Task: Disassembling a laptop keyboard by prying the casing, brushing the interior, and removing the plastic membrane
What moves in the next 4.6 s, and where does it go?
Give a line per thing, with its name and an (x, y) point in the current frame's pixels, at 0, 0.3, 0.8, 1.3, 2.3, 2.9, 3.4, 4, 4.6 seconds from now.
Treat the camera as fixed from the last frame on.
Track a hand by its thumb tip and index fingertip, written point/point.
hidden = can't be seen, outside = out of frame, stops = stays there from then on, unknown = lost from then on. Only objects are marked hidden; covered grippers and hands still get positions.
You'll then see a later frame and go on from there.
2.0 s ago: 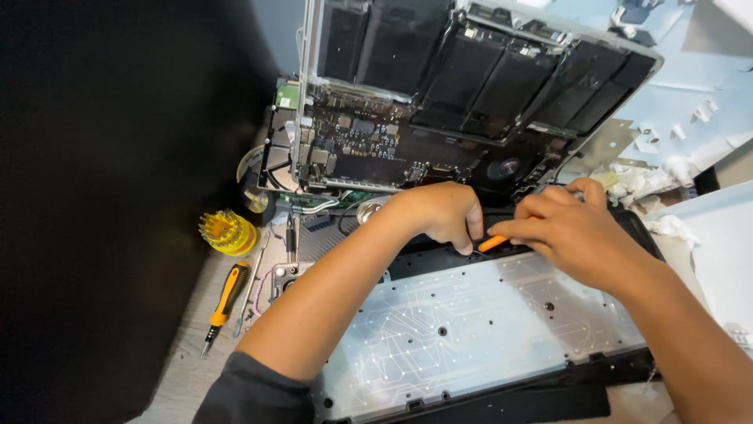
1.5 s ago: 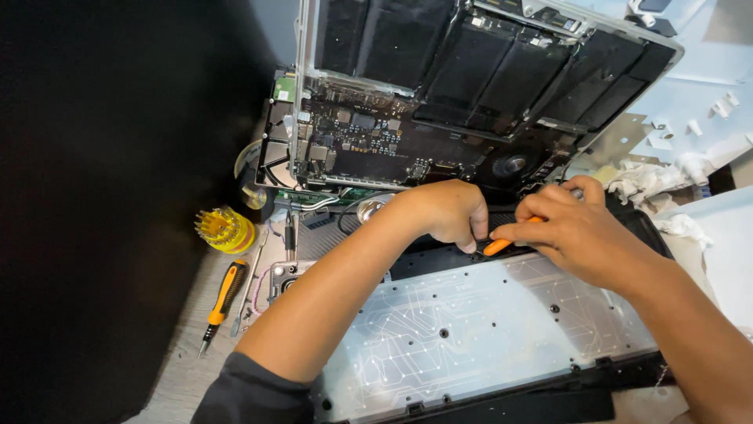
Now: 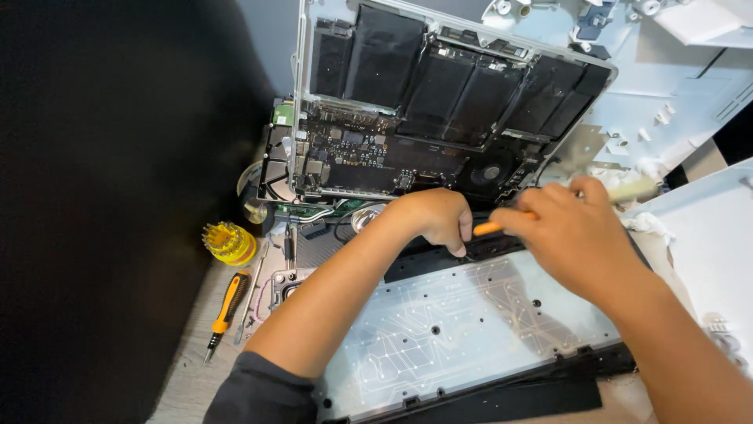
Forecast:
orange-handled paintbrush: (553, 210) (512, 256) (509, 245) (509, 244) (500, 227) (505, 234) (510, 235) (503, 236) (495, 233)
left hand: (459, 257)/(468, 243) (462, 252)/(468, 239) (470, 250)/(470, 237) (469, 252)/(469, 238) (468, 253)/(461, 240) (472, 258)/(462, 246) (474, 261)/(467, 249) (459, 252)/(465, 245) (457, 254)/(465, 241)
right hand: (532, 220)/(503, 224) (496, 262)/(487, 255) (491, 248)/(484, 249) (495, 249)/(490, 248) (478, 255)/(476, 241) (496, 257)/(480, 245) (495, 262)/(492, 248) (481, 262)/(492, 257) (474, 262)/(482, 252)

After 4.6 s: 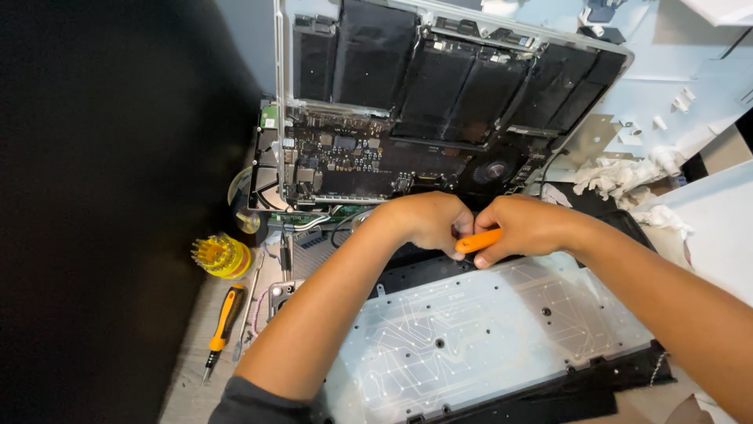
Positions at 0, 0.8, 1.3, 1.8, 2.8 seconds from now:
orange-handled paintbrush: (500, 233) (501, 238) (504, 238) (500, 241) (714, 288)
left hand: (461, 258)/(469, 243) (460, 261)/(464, 246) (463, 258)/(467, 249) (465, 257)/(471, 248) (459, 254)/(472, 226)
right hand: (479, 265)/(487, 254) (480, 272)/(485, 260) (483, 268)/(492, 260) (476, 270)/(489, 256) outside/(709, 246)

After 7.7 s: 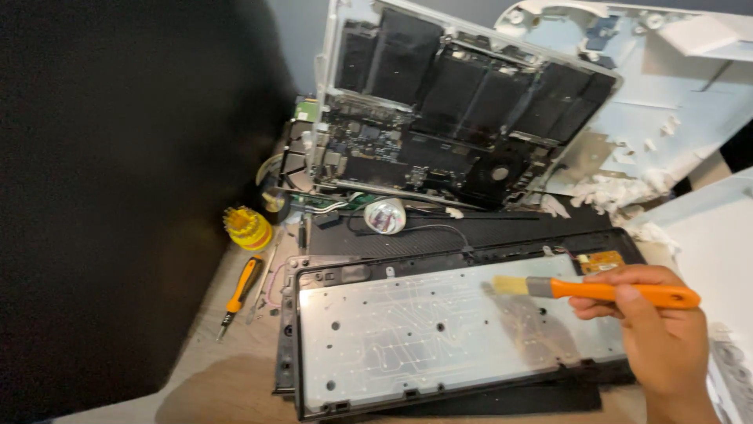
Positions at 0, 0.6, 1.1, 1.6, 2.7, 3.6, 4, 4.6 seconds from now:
orange-handled paintbrush: (594, 291) (525, 274) (425, 261) (465, 257) outside (356, 268) (348, 273) (371, 314)
right hand: (624, 285)/(609, 282) (520, 273)/(518, 269) (430, 256)/(429, 260) (457, 252)/(467, 235) outside (372, 288)/(362, 281) (370, 295)/(359, 287) (393, 285)/(376, 285)

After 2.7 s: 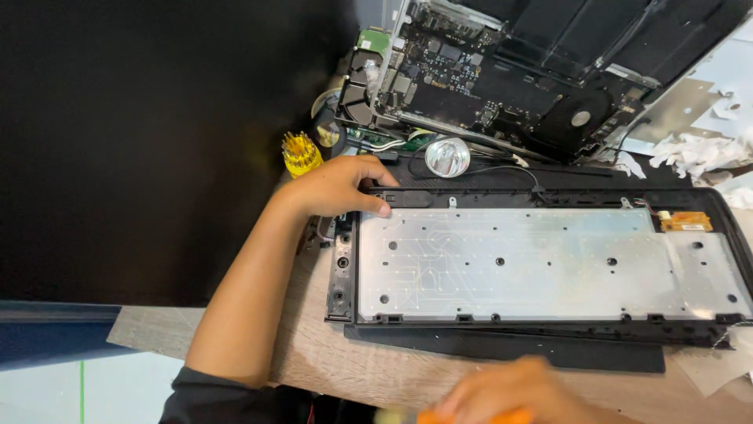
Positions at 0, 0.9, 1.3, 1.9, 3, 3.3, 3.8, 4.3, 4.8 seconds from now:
orange-handled paintbrush: (447, 417) (419, 198) (410, 204) (432, 247) (441, 278) (442, 246) (512, 179) (503, 185) (446, 226)
left hand: (387, 213)/(397, 190) (379, 180)/(395, 185) (356, 135)/(391, 184) (361, 140)/(394, 180) (369, 185)/(391, 180) (369, 183)/(390, 179) (368, 181)/(386, 178) (369, 177)/(371, 182) (371, 176)/(369, 186)
right hand: (485, 419)/(480, 420) (436, 219)/(425, 212) (432, 227)/(420, 219) (461, 216)/(438, 219) (469, 242)/(441, 237) (475, 239)/(449, 229) (509, 176)/(505, 182) (513, 177)/(505, 176) (463, 210)/(450, 206)

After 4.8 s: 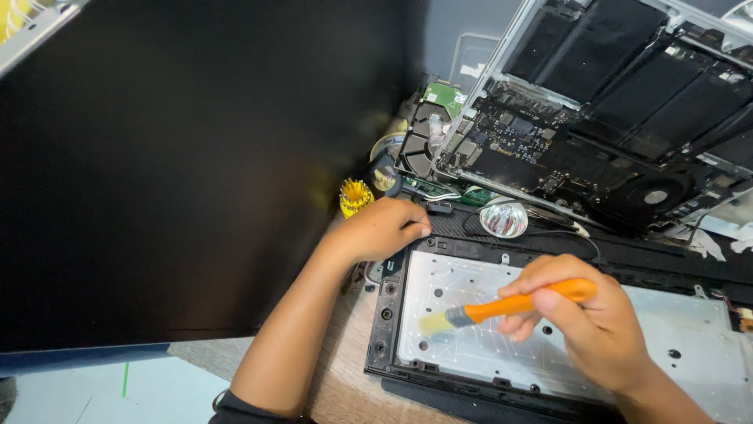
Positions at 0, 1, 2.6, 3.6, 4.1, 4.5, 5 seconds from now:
orange-handled paintbrush: (506, 306) (543, 385) outside outside outside outside outside
clear plastic keyboard membrane: (576, 339) (576, 339) (576, 339) (595, 336) (587, 337) (583, 335) (609, 340)
left hand: (427, 228)/(423, 236) (426, 229)/(422, 236) (416, 227)/(429, 220) (559, 358)/(577, 350) (591, 370)/(606, 351) (581, 361)/(603, 348) (627, 312)/(649, 305)
right hand: (526, 294)/(513, 286) (575, 395)/(563, 399) outside outside outside outside outside

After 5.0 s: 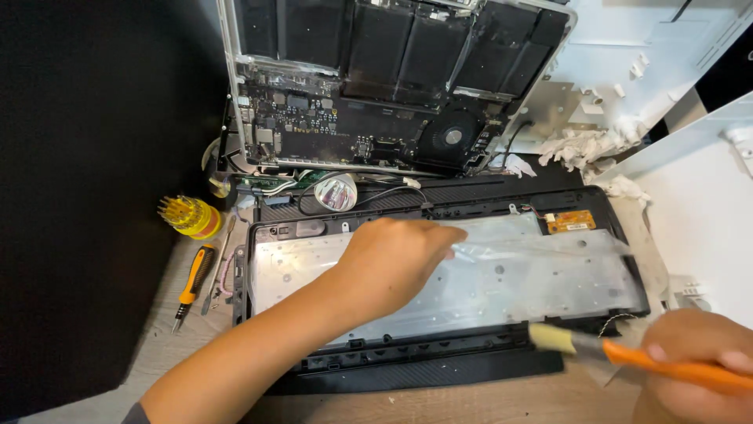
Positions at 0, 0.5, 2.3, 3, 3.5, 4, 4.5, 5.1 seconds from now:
orange-handled paintbrush: (641, 358) (607, 315) (710, 250) (648, 214) (630, 197) (575, 226) (544, 224) (588, 214)
clear plastic keyboard membrane: (441, 279) (439, 280) (437, 271) (442, 268) (425, 271) (433, 278) (434, 275) (440, 245)
left hand: (439, 250)/(459, 238) (439, 245)/(462, 225) (267, 189)/(291, 187) (275, 199)/(281, 178) (453, 349)/(445, 309) (434, 352)/(435, 290) stops
right hand: (708, 370)/(656, 348) (673, 373)/(655, 321) (714, 263)/(718, 239) (602, 220)/(597, 206) (560, 199)/(552, 192) (486, 297)/(476, 256) (469, 255)/(477, 257) (514, 220)/(520, 221)

